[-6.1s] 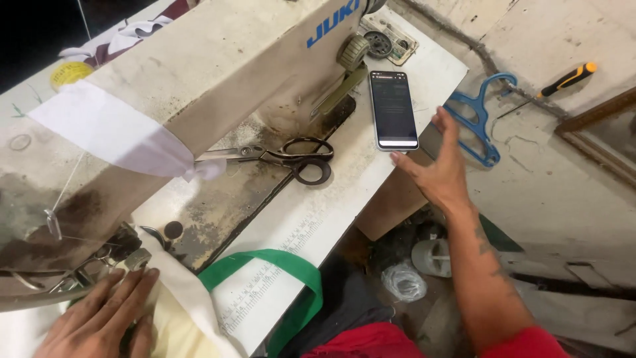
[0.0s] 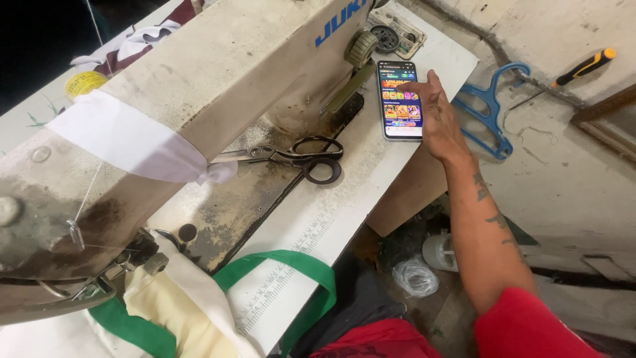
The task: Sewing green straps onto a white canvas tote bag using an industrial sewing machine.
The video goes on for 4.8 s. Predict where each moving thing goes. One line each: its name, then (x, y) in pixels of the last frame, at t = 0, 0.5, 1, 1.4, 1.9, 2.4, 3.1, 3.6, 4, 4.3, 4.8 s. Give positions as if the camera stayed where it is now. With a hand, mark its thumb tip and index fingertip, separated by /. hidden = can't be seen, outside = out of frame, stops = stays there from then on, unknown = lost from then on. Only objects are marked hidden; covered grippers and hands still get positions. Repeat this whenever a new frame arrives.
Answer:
white canvas tote bag with green straps: (159, 318) (159, 318) (123, 352) outside outside outside outside outside outside outside outside
right hand: (442, 91)/(396, 89) (438, 94)/(399, 96) (464, 97)/(453, 77) outside/(295, 345) outside (127, 355)/(135, 347) (127, 334)/(127, 333) (342, 306)/(323, 305) outside outside outside

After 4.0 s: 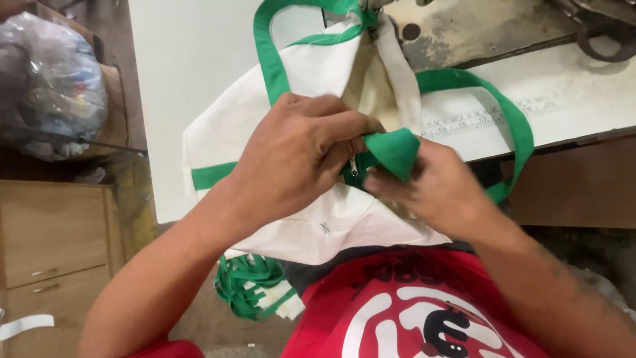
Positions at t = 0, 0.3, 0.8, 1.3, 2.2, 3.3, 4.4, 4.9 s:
white canvas tote bag with green straps: (313, 159) (289, 156) (313, 153) (435, 128) (323, 149) (365, 158) (337, 152) (315, 163)
left hand: (352, 136)/(379, 131) (353, 116)/(328, 135) (352, 111)/(338, 120) (344, 140)/(347, 113) (372, 139)/(380, 130) (401, 218)/(401, 188) (406, 214)/(407, 183) (383, 91)/(363, 71)
right hand: (363, 180)/(369, 167) (379, 182)/(413, 191) (357, 161)/(362, 163) (401, 243)/(396, 255) (418, 237)/(411, 257) (408, 245)/(417, 225) (408, 237)/(418, 260) (414, 246)/(408, 240)

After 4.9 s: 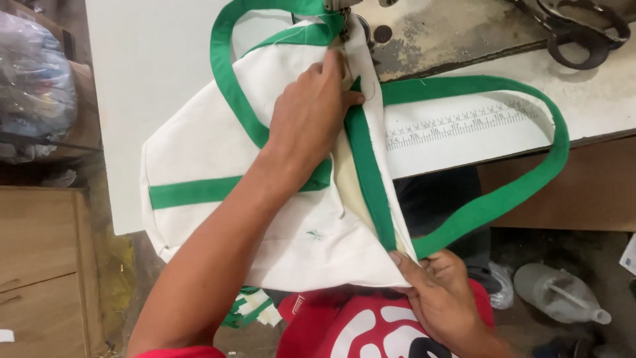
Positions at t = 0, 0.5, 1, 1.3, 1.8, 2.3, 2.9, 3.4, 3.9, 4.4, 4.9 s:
white canvas tote bag with green straps: (278, 174) (274, 176) (267, 157) (273, 157) (263, 139) (251, 127) (245, 131) (242, 135) (245, 144) (248, 142) (280, 167)
left hand: (358, 94)/(336, 73) (369, 136)/(360, 89) (370, 137)/(354, 82) (354, 112)/(346, 100) (275, 81)/(247, 75) (254, 26)/outside (333, 99)/(330, 108) (352, 114)/(353, 88) (350, 103)/(344, 92) (343, 102)/(350, 92) (363, 108)/(341, 109)
right hand: (393, 258)/(387, 251) (397, 266)/(419, 297) (432, 131)/(434, 96) (365, 122)/(361, 71) (364, 127)/(360, 76) (377, 126)/(362, 80) (370, 132)/(358, 84) (361, 207)/(402, 175) (394, 231)/(396, 223) (374, 219)/(387, 205) (452, 243)/(467, 263)

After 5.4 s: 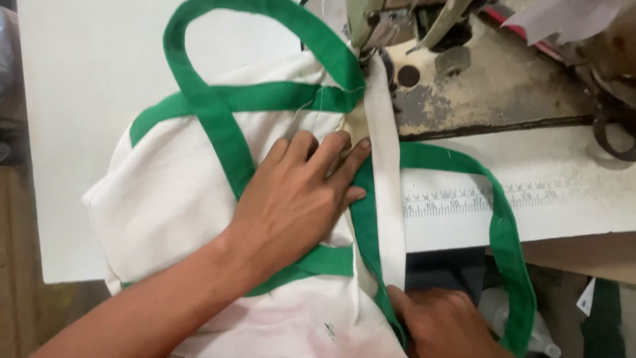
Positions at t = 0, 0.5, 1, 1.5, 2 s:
white canvas tote bag with green straps: (253, 204) (248, 213) (243, 209) (241, 199) (237, 199)
left hand: (361, 192)/(366, 138) (371, 193)/(364, 139) (368, 166)/(320, 111) (354, 134)/(316, 105) (318, 150)/(335, 119)
right hand: (393, 335)/(391, 307) (387, 211)/(389, 140) (380, 215)/(375, 146) (374, 219)/(372, 141) (376, 216)/(365, 138)

